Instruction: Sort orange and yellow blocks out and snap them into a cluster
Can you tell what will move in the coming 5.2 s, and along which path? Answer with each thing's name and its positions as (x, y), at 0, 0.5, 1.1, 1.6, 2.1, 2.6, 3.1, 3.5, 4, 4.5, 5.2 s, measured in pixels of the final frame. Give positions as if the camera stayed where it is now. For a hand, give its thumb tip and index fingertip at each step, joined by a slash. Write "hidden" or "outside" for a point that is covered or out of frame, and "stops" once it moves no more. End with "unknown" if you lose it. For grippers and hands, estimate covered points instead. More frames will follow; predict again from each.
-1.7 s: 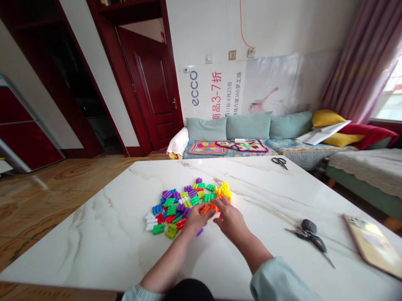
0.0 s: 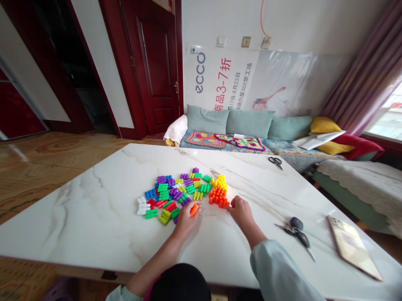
orange three-peg block: (194, 210) (194, 211) (195, 210) (198, 214) (200, 217) (203, 209) (214, 211) (213, 211) (212, 203) stops
left hand: (201, 208)/(202, 204) (202, 208)/(203, 204) (201, 209)/(203, 204) (202, 215)/(204, 201) (202, 219)/(205, 199) (203, 217)/(206, 201) (202, 216)/(205, 202) (204, 213)/(206, 208) stops
right hand: (229, 208)/(230, 207) (222, 216)/(220, 213) (220, 213)/(218, 209) (207, 215)/(205, 209) (204, 220)/(197, 213) (211, 211)/(206, 208) (220, 208)/(217, 207) (219, 220)/(214, 220) (214, 219)/(209, 211) (213, 217)/(211, 208) (211, 220)/(208, 214)

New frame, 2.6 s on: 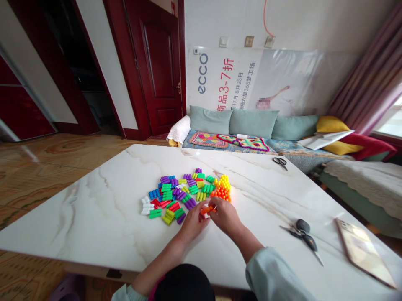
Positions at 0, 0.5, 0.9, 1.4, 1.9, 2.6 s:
orange three-peg block: (207, 210) (218, 211) (217, 212) (216, 203) stops
left hand: (207, 218)/(210, 201) (205, 216)/(208, 203) (208, 213)/(210, 208) stops
right hand: (215, 211)/(210, 208) (224, 209)/(220, 208) (223, 222)/(218, 221) (218, 220)/(213, 211) (216, 218)/(214, 209) (214, 221)/(211, 215)

